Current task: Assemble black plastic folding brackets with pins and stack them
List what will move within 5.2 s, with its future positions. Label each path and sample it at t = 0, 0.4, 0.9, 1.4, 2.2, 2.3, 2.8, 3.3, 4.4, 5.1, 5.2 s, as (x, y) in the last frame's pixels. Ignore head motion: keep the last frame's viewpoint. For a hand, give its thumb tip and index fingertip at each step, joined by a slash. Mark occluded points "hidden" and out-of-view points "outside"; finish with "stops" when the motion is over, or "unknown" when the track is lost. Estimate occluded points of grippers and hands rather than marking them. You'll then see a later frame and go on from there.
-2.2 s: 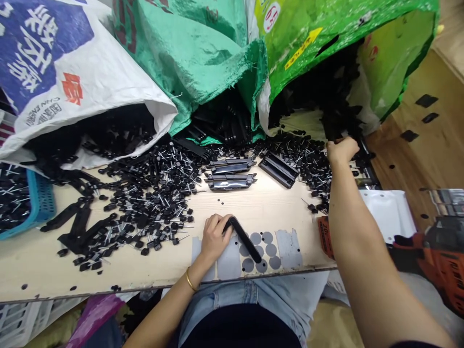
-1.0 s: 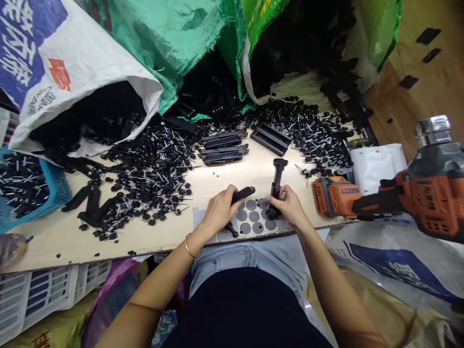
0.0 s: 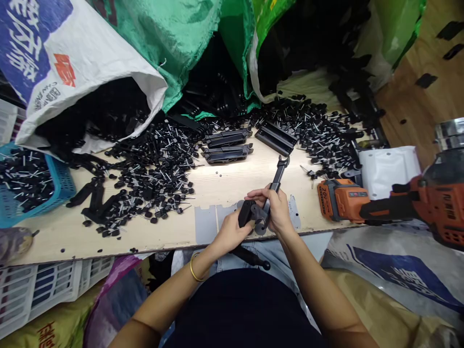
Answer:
black channel bracket with ball-tipped arm: (244, 215) (246, 217) (247, 228) (251, 230) (252, 215) (248, 210) (241, 194) (234, 193) (235, 194) (241, 198) (244, 205)
black forked bracket arm: (274, 189) (274, 188) (268, 189) (271, 195) (282, 190) (281, 190) (274, 195) (274, 195) (276, 193) (279, 186) (286, 184)
metal pin with black knob: hidden hidden hidden hidden hidden hidden hidden (196, 164) (214, 193) hidden hidden
metal pin with black knob: hidden hidden hidden hidden hidden hidden hidden (304, 138) (255, 192) (256, 191) (260, 192)
left hand: (254, 222)/(253, 217) (252, 224)/(253, 221) (251, 232)/(252, 224) (249, 236)/(250, 227) (250, 217)/(251, 211) (246, 212)/(247, 204) (235, 196)/(238, 183) (193, 169)/(197, 163) (215, 194)/(220, 189) (233, 204)/(236, 201) (238, 211)/(241, 209)
right hand: (262, 190)/(263, 194) (264, 189)/(264, 195) (256, 193)/(258, 201) (258, 194)/(260, 205) (271, 185)/(270, 194) (275, 184)/(275, 193) (299, 128)/(308, 120) (304, 135)/(308, 131) (258, 194)/(253, 196) (276, 190)/(274, 196) (277, 185)/(270, 191)

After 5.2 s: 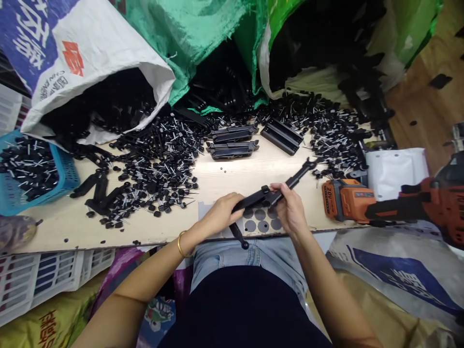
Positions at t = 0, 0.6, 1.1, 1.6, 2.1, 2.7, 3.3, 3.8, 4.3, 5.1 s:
black channel bracket with ball-tipped arm: (249, 202) (248, 223) (245, 226) (242, 222) (265, 202) (244, 194) (246, 254) (243, 241) (249, 221) (238, 166)
black forked bracket arm: (291, 183) (280, 176) (274, 178) (278, 177) (296, 180) (275, 182) (263, 256) (265, 238) (263, 218) (240, 159)
black plastic channel piece: (279, 141) (279, 141) (279, 141) (279, 141) (279, 141) (279, 141) (279, 141) (279, 141) (279, 141) (286, 194)
left hand: (242, 207)/(246, 206) (260, 207)/(264, 211) (253, 195)/(265, 198) (251, 197)/(262, 193) (276, 250)/(267, 189) (245, 201)/(248, 190) (252, 276)/(265, 245) (264, 252)/(266, 237) (269, 219)/(258, 188) (244, 170)/(240, 150)
right hand: (284, 183)/(276, 189) (268, 181)/(265, 197) (264, 182)/(260, 198) (266, 182)/(258, 197) (287, 177)/(275, 188) (285, 187)/(300, 171) (261, 273)/(279, 273) (257, 246)/(265, 257) (275, 183)/(240, 182) (302, 188)/(292, 190)

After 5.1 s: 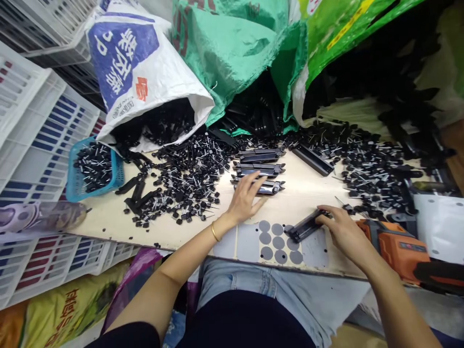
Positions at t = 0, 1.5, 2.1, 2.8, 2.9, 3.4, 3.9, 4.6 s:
black plastic channel piece: (307, 226) (274, 221) stops
left hand: (266, 196)/(265, 176) (265, 220)/(268, 211) (265, 220)/(269, 212) (263, 219)/(269, 211) (263, 221)/(267, 210) (268, 221)/(270, 213) (268, 217)/(269, 209) (265, 220)/(272, 209)
right hand: (328, 224)/(315, 223) (273, 226)/(270, 217) stops

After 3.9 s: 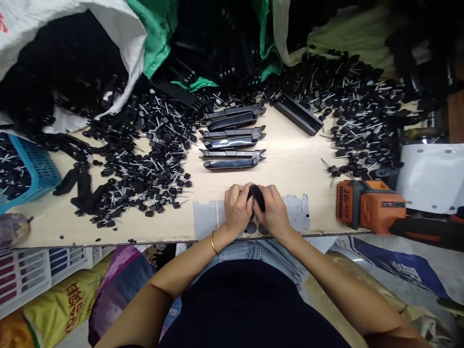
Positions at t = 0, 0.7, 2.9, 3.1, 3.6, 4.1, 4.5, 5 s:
black plastic channel piece: (258, 198) (257, 199) (265, 209) (264, 212) (252, 204) (252, 204) (233, 195) (228, 192)
black forked bracket arm: hidden hidden hidden hidden (411, 39) (325, 104) (306, 205) (303, 174)
short black ball-tipped arm: (250, 192) hidden hidden hidden (231, 219) (230, 219) (221, 225) (219, 226)
left hand: (250, 193)/(252, 183) (248, 195)/(255, 183) (245, 199)/(258, 189) (246, 198)/(257, 189) (232, 200)/(235, 188) (234, 201)/(236, 185) (231, 199)/(231, 194) (224, 197)/(225, 190)

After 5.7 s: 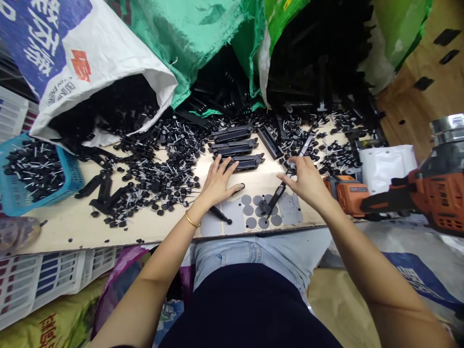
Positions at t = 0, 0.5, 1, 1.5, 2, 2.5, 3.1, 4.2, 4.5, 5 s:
black plastic channel piece: (231, 191) (235, 195) (249, 205) (251, 211) (256, 222) (253, 217) (238, 194) stops
black forked bracket arm: (276, 196) (272, 197) (285, 188) (280, 188) (271, 191) (279, 193) (267, 192) (269, 191) stops
short black ball-tipped arm: (220, 215) (226, 222) (252, 240) (256, 249) (251, 250) (247, 251) hidden (217, 208) stops
metal pin with black knob: hidden hidden hidden hidden hidden hidden (307, 169) (249, 190) (253, 194) (253, 193)
left hand: (241, 185)/(237, 162) (235, 199)/(235, 189) (255, 207)/(254, 203) (255, 216)/(256, 206) (256, 230)/(257, 216) (247, 221)/(253, 210) (224, 196)/(228, 189) (205, 195)/(209, 199) (212, 197)/(217, 194) (211, 195)/(208, 196)
right hand: (277, 176)/(284, 163) (265, 197)/(275, 208) (277, 182)/(281, 185) (272, 181)/(268, 192) (264, 188)/(263, 202) (276, 188)/(268, 200) (303, 171)/(307, 171) (249, 194)/(248, 188) (256, 206)/(252, 190) (259, 201)/(248, 190)

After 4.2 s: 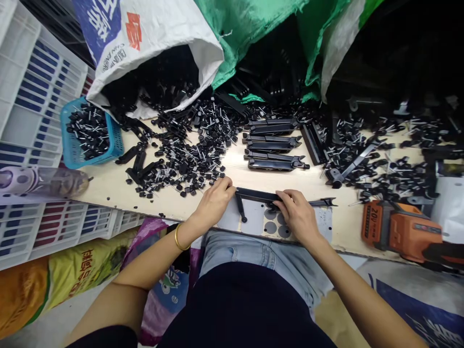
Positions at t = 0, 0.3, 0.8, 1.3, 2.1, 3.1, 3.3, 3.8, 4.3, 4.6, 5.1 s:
black plastic channel piece: (257, 195) (260, 198) (260, 196) (261, 194) (258, 201) (282, 245) (265, 196) (275, 180) (270, 184) stops
black plastic channel piece: (313, 143) (313, 143) (313, 143) (313, 143) (313, 143) (313, 143) (316, 148) (346, 154) (331, 208) (326, 209) (287, 211)
black forked bracket arm: (303, 203) (303, 206) (304, 204) (304, 199) (314, 213) (303, 247) (278, 198) (279, 173) (274, 176) stops
short black ball-tipped arm: hidden hidden hidden hidden hidden hidden hidden hidden (178, 120) (188, 107) (255, 207)
left hand: (231, 190)/(233, 195) (237, 193)/(243, 192) (236, 192)/(233, 192) (236, 208)/(252, 194) (267, 212)/(276, 196) (317, 280)/(315, 219) (291, 216)/(299, 198) (292, 193)/(295, 176) (186, 123)/(184, 116) (190, 112)/(188, 105) (256, 210)/(262, 199)
right hand: (278, 201)/(277, 193) (281, 214)/(283, 197) (286, 210)/(277, 196) (286, 205)/(278, 188) (289, 216)/(278, 193) (292, 207)/(271, 206) (314, 168)/(310, 168) (360, 162)/(361, 170) (325, 216)/(338, 199) (320, 214)/(332, 216) (287, 219)/(288, 205)

